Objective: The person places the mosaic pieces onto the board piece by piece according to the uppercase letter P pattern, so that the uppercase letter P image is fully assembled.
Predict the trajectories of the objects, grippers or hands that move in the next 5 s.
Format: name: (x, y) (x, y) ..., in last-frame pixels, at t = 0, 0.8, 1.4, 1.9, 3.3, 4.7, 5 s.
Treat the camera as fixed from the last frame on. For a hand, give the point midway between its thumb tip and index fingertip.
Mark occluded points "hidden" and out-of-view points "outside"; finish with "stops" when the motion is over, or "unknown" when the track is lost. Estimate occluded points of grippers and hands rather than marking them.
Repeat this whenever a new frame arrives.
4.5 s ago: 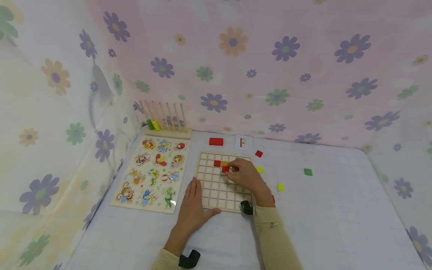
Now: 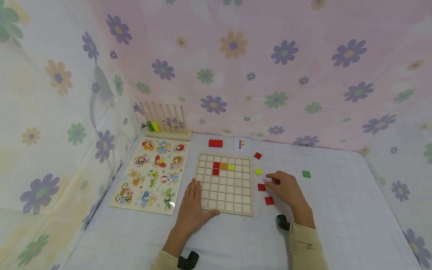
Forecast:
red square mosaic tile: (261, 187) (261, 187) (261, 188) (261, 188) (243, 182) (216, 178) (215, 178)
right hand: (269, 182) (272, 189) (268, 189) (267, 191) (250, 186) (222, 181) (221, 182)

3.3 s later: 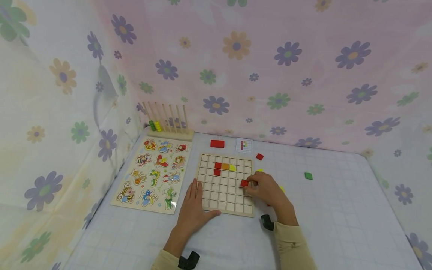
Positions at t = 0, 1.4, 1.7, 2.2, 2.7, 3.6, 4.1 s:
red square mosaic tile: (244, 183) (218, 178) stops
right hand: (252, 187) (223, 182) (223, 182) (222, 184) (220, 182) (221, 179) (231, 179)

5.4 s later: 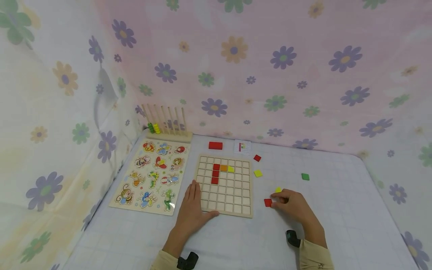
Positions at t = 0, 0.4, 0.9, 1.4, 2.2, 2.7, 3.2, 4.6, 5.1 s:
red square mosaic tile: (268, 202) (267, 203) (267, 202) (267, 201) (253, 194) (233, 190) (218, 188) (213, 188) (213, 187)
right hand: (275, 203) (274, 205) (273, 205) (273, 205) (259, 199) (239, 193) (224, 191) (218, 191) (215, 190)

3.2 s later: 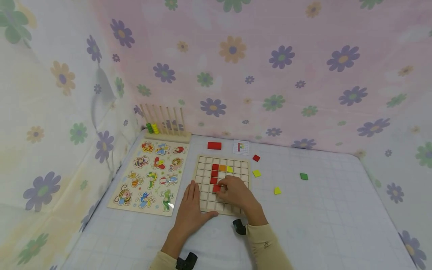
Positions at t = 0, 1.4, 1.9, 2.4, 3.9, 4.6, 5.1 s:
right hand: (223, 191) (217, 191) (214, 190) (220, 184) (262, 160) stops

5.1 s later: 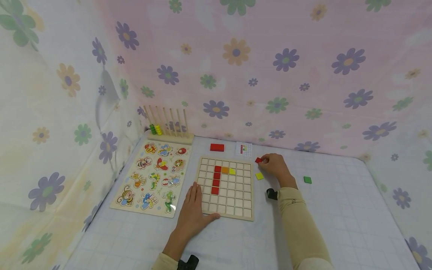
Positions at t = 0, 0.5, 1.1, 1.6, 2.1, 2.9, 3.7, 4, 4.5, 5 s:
red square mosaic tile: (259, 160) (258, 159) (250, 164) (236, 174) (224, 186) (214, 198) stops
right hand: (265, 162) (264, 163) (255, 168) (242, 178) (230, 189) (220, 201) (219, 201) (218, 203) (216, 202) (230, 190)

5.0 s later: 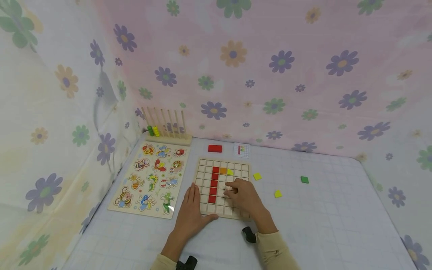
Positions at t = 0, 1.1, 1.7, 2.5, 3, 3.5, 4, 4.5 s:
green square mosaic tile: (304, 179) (304, 179) (304, 179) (305, 180) (304, 179) (305, 179) (304, 178) (290, 173)
right hand: (228, 191) (295, 183) (310, 184) (311, 182) (310, 182) (312, 183) (311, 182) (296, 177)

